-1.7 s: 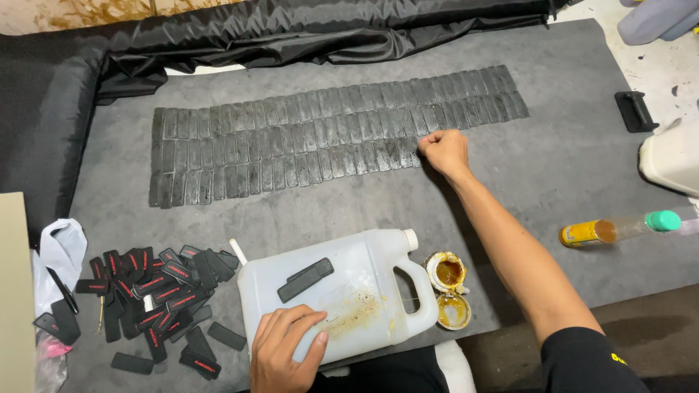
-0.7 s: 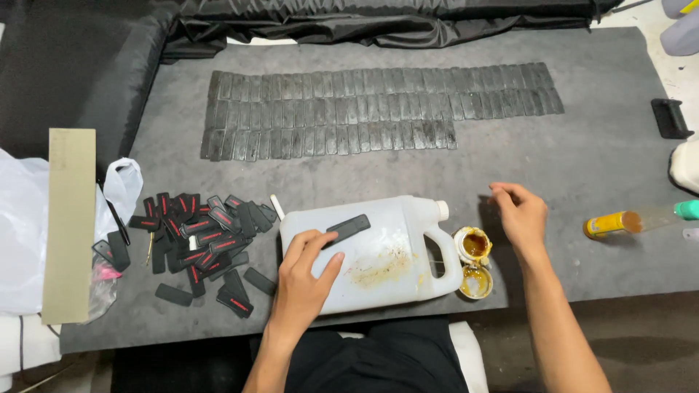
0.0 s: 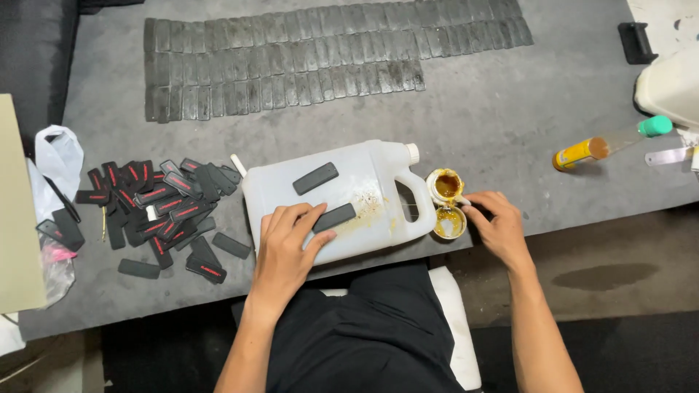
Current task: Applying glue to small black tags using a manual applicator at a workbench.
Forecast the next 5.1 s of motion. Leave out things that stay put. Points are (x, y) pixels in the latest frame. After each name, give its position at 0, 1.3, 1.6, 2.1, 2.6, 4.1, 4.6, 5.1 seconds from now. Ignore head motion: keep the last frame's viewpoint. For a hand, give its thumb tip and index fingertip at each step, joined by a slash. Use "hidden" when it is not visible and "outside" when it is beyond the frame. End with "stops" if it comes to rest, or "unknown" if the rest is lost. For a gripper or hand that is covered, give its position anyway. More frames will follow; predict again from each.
white glue applicator stick: (461, 201) (469, 182) (509, 178) (499, 190) (330, 223) (335, 218) (381, 200) (450, 184)
left hand: (334, 233)/(325, 207) (328, 228)/(322, 216) (327, 231)/(323, 219) (323, 233)/(319, 218) (316, 234)/(310, 225) (314, 231)/(305, 226) (314, 231)/(308, 226) (315, 227)/(317, 219)
right hand: (464, 206)/(461, 199) (487, 173)/(481, 192) (526, 174)/(516, 178) (525, 193)/(522, 183) (341, 226)/(338, 221) (354, 225)/(346, 224) (404, 201)/(400, 198) (451, 182)/(452, 178)

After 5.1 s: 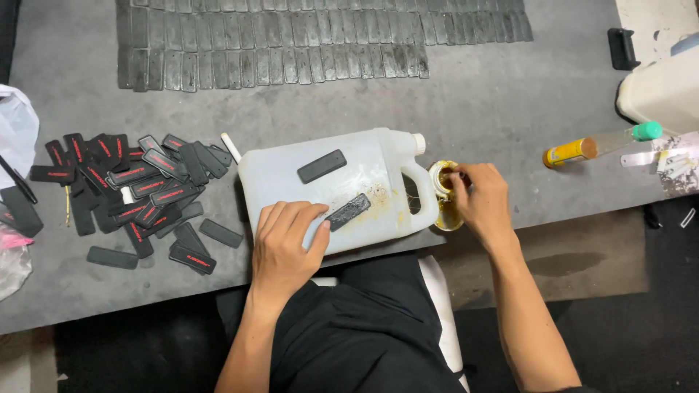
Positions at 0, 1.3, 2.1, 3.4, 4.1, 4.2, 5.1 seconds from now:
white glue applicator stick: (455, 178) (349, 216) (342, 224) (335, 215) (337, 233) (347, 221) (335, 212)
left hand: (326, 220)/(328, 211) (324, 234)/(318, 220) (292, 226)/(310, 213) stops
right hand: (453, 176)/(455, 171) (354, 223)/(353, 217) (349, 228)/(346, 227) (350, 215)/(338, 215) (351, 234)/(344, 233) (362, 223)/(357, 218) (352, 216)/(343, 216)

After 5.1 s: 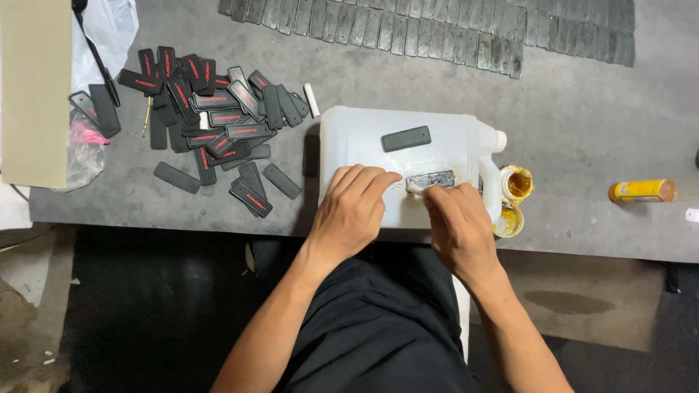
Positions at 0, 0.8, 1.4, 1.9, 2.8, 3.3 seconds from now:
white glue applicator stick: (418, 189) (457, 178) (450, 183) (471, 184) (453, 183) (424, 177)
right hand: (434, 197)/(425, 194) (469, 183)/(467, 180) (462, 187)/(461, 186) (483, 188)/(478, 185) (464, 188)/(461, 185) (436, 182)/(429, 179)

